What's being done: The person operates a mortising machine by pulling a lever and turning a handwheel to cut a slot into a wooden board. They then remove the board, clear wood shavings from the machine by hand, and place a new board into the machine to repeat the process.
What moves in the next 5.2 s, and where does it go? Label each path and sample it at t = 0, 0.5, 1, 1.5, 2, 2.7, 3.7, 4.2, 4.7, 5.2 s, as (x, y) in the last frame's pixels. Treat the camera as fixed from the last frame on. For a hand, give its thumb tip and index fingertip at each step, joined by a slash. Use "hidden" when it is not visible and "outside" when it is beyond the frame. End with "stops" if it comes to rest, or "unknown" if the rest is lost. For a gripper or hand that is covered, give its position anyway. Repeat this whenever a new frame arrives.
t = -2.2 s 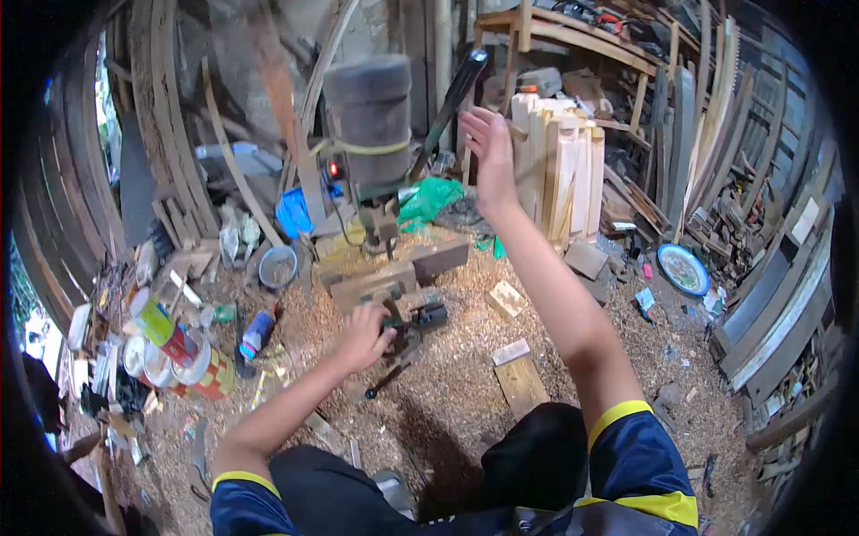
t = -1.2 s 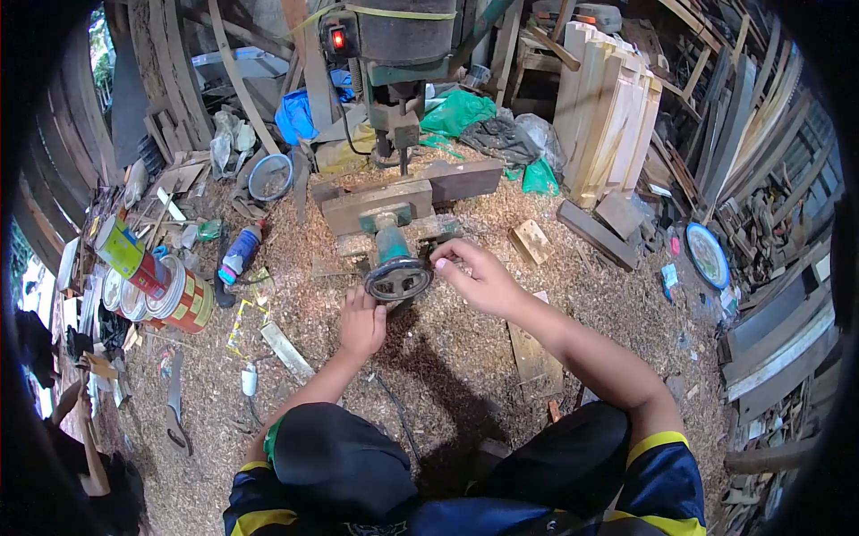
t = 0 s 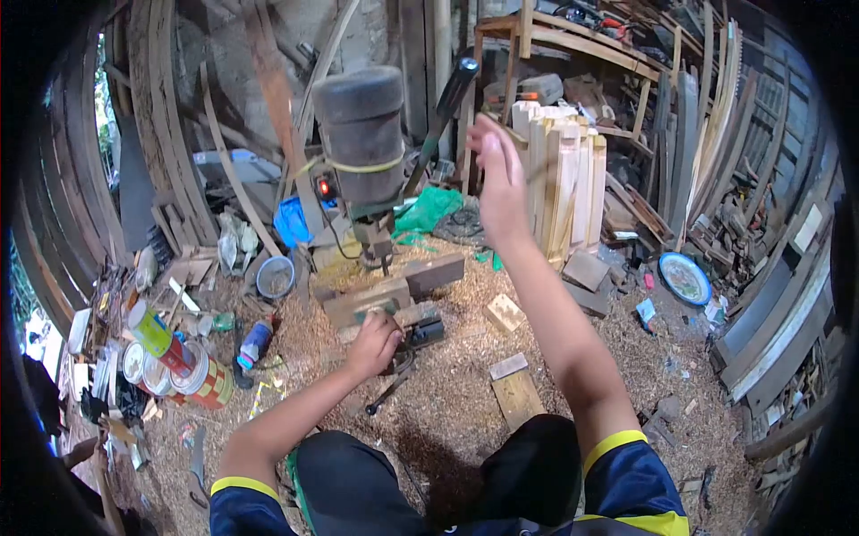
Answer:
green feed lever with black grip: (440, 121) (430, 154) (454, 251) (463, 265) (440, 282) (457, 242) (409, 200) stops
left hand: (399, 335)/(396, 331) (398, 336)/(393, 332) (399, 337)/(392, 337) (389, 342)/(387, 347) (385, 342)/(384, 346) (383, 341)/(385, 343) (350, 379)/(354, 382) (381, 397)/(369, 376) (383, 398)/(376, 378) (400, 338)/(397, 325)
right hand: (478, 137)/(470, 125) (474, 38)/(470, 90) (462, 280)/(454, 317) (448, 305)/(462, 317) (444, 317)/(444, 311) (500, 271)/(481, 291) (401, 360)/(402, 323) (392, 375)/(389, 331) (393, 370)/(389, 332) (475, 172)/(475, 151)

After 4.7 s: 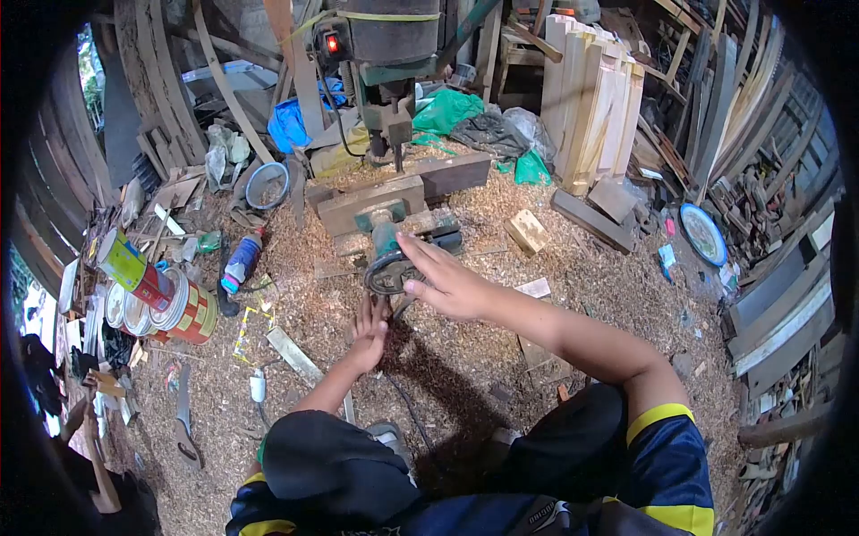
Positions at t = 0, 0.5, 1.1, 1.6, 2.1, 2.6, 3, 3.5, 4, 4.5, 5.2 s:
green feed lever with black grip: (467, 29) (467, 29) (505, 13) (480, 141) (471, 175) (457, 183) (469, 167) outside (466, 7) stops
left hand: (388, 323)/(380, 298) (419, 243)/(416, 226) (423, 249)/(406, 252) (414, 244)/(404, 246) (399, 251)/(394, 254) (397, 252)/(390, 256) (392, 253)/(388, 255) (390, 252)/(388, 253) (367, 316)/(356, 290) (400, 325)/(392, 302) (398, 327)/(386, 301)
right hand: (407, 287)/(404, 236) (554, 21)/(546, 7) outside (516, 197)/(524, 254) (469, 232)/(483, 238) (451, 229)/(459, 221) (480, 241)/(491, 211) outside (467, 107)/(465, 81) (398, 267)/(393, 229) (411, 255)/(389, 231)

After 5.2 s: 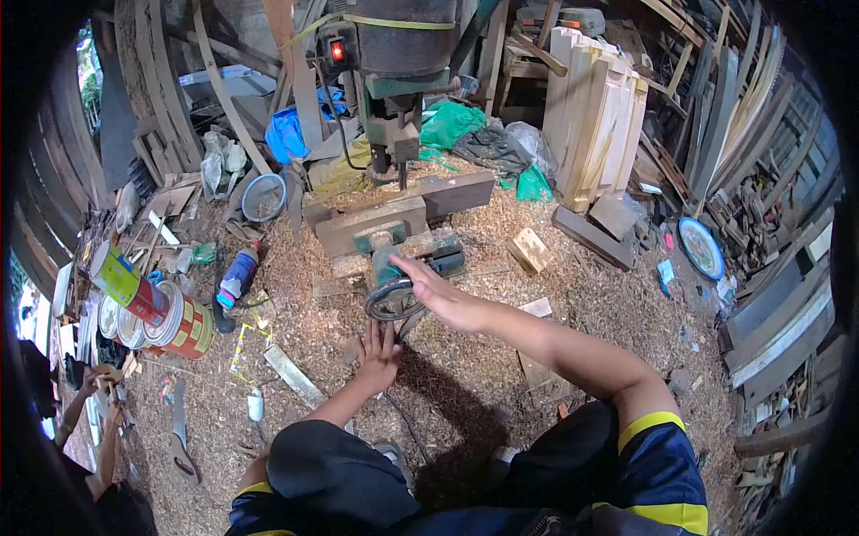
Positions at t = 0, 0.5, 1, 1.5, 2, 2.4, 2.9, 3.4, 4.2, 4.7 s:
green feed lever with black grip: (472, 32) (472, 32) (472, 32) (509, 67) (492, 174) (526, 189) (536, 183) (483, 215) (454, 185) (526, 132)
round metal handwheel: (395, 300) (396, 299) (398, 297) (395, 302) (405, 303) (417, 300) (417, 298) (411, 310) (402, 295) (397, 292)
left hand: (399, 349)/(387, 322) (382, 337)/(374, 314) (409, 258)/(404, 239) (407, 253)/(401, 252) (412, 263)/(406, 266) (408, 264)/(395, 274) (416, 275)/(398, 276) (417, 280)/(401, 278) (412, 278)/(405, 279) (396, 290)/(389, 285)
right hand: (419, 288)/(394, 257) (422, 283)/(398, 257) outside (670, 7)/(617, 27) (507, 209)/(498, 212) (507, 241)/(511, 200) (502, 232)/(525, 248) (473, 248)/(472, 243) (467, 242)/(468, 242) (594, 120)/(545, 99)

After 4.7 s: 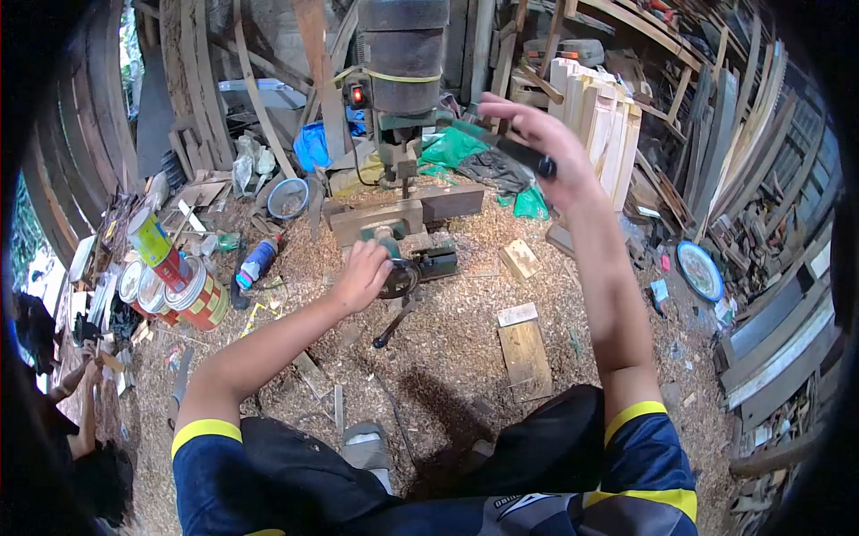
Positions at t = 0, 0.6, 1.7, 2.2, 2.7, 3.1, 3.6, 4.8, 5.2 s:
green feed lever with black grip: (494, 141) (484, 65) (467, 26) hidden hidden hidden hidden hidden hidden
left hand: (389, 265)/(384, 262) (385, 265)/(379, 264) (368, 275)/(373, 266) (366, 281)/(370, 281) (361, 277)/(380, 285) (363, 282)/(379, 288) (367, 271)/(373, 288) (375, 270)/(372, 275) (366, 282)/(374, 274)
right hand: (519, 120)/(485, 109) (537, 32)/(500, 15) (353, 119)/(341, 153) (390, 252)/(396, 260) (367, 262)/(382, 270) (366, 264)/(385, 271) (382, 255)/(397, 266) (397, 258)/(404, 267) (404, 264)/(411, 265)

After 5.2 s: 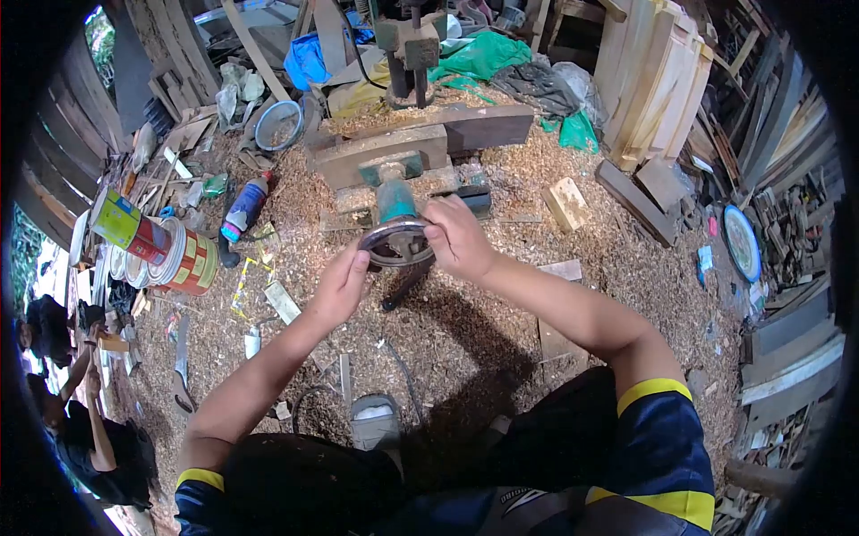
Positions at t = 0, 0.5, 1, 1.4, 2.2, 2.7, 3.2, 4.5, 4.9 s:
round metal handwheel: (399, 243) (408, 240) (404, 241) (393, 248) (396, 245) (395, 244) (395, 246) (428, 250) (438, 249)
left hand: (365, 253)/(377, 236) (391, 223)/(386, 224) (371, 238)/(375, 217) (347, 262)/(353, 247) (328, 264)/(337, 251) (337, 272)/(344, 255) (351, 280)/(352, 252) (374, 236)/(371, 225) (374, 233)/(369, 225)
right hand: (419, 231)/(430, 227) (428, 246)/(430, 239) (425, 247)/(434, 238) (418, 271)/(423, 215) (425, 358)/(426, 334) (418, 280)/(431, 223) (436, 277)/(447, 225) (434, 241)/(430, 213) (443, 255)/(442, 238)

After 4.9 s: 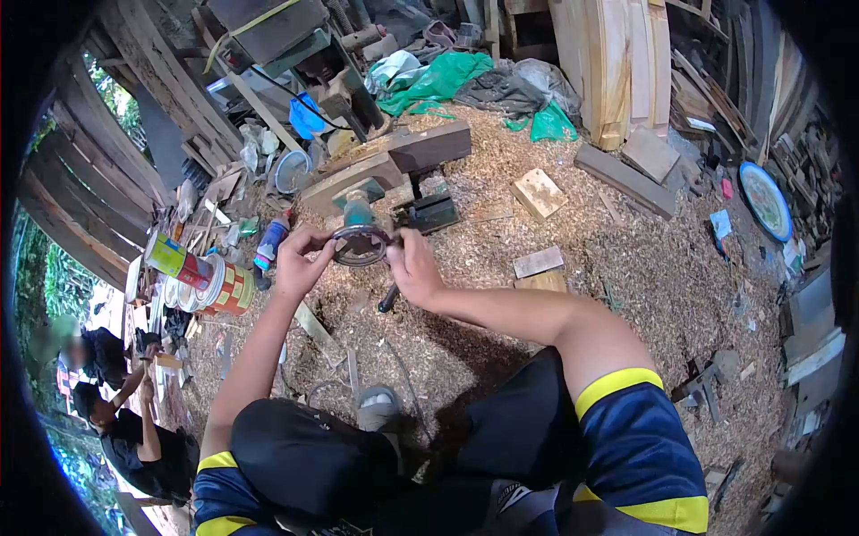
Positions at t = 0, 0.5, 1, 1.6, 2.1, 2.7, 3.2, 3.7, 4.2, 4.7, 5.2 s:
round metal handwheel: (360, 244) (339, 240) (319, 233) (319, 233) (319, 233) (319, 233) (319, 233) (319, 233) (375, 227) (394, 222) (409, 227)
dark metal table lever: (391, 295) (397, 282) (406, 278) (411, 279) (408, 276) (391, 273) (396, 265) (402, 256) (445, 258) (450, 267) (450, 268)
left hand: (330, 241)/(326, 236) (319, 257)/(322, 237) (303, 274)/(312, 248) (296, 255)/(304, 241) (248, 236)/(261, 229) (216, 240)/(234, 234) (214, 245)/(235, 234) (255, 239)/(268, 234) (372, 253)/(375, 220) (386, 249)/(386, 215) (388, 226)/(389, 218)
right hand: (388, 252)/(391, 240) (402, 315)/(391, 302) (389, 314)/(380, 301) (383, 311)/(384, 310) (381, 318)/(383, 313) (337, 305)/(353, 304) (338, 295)/(350, 292) (425, 270)/(405, 261) (480, 273)/(471, 252) (466, 304)/(471, 262) (466, 304)/(468, 260)

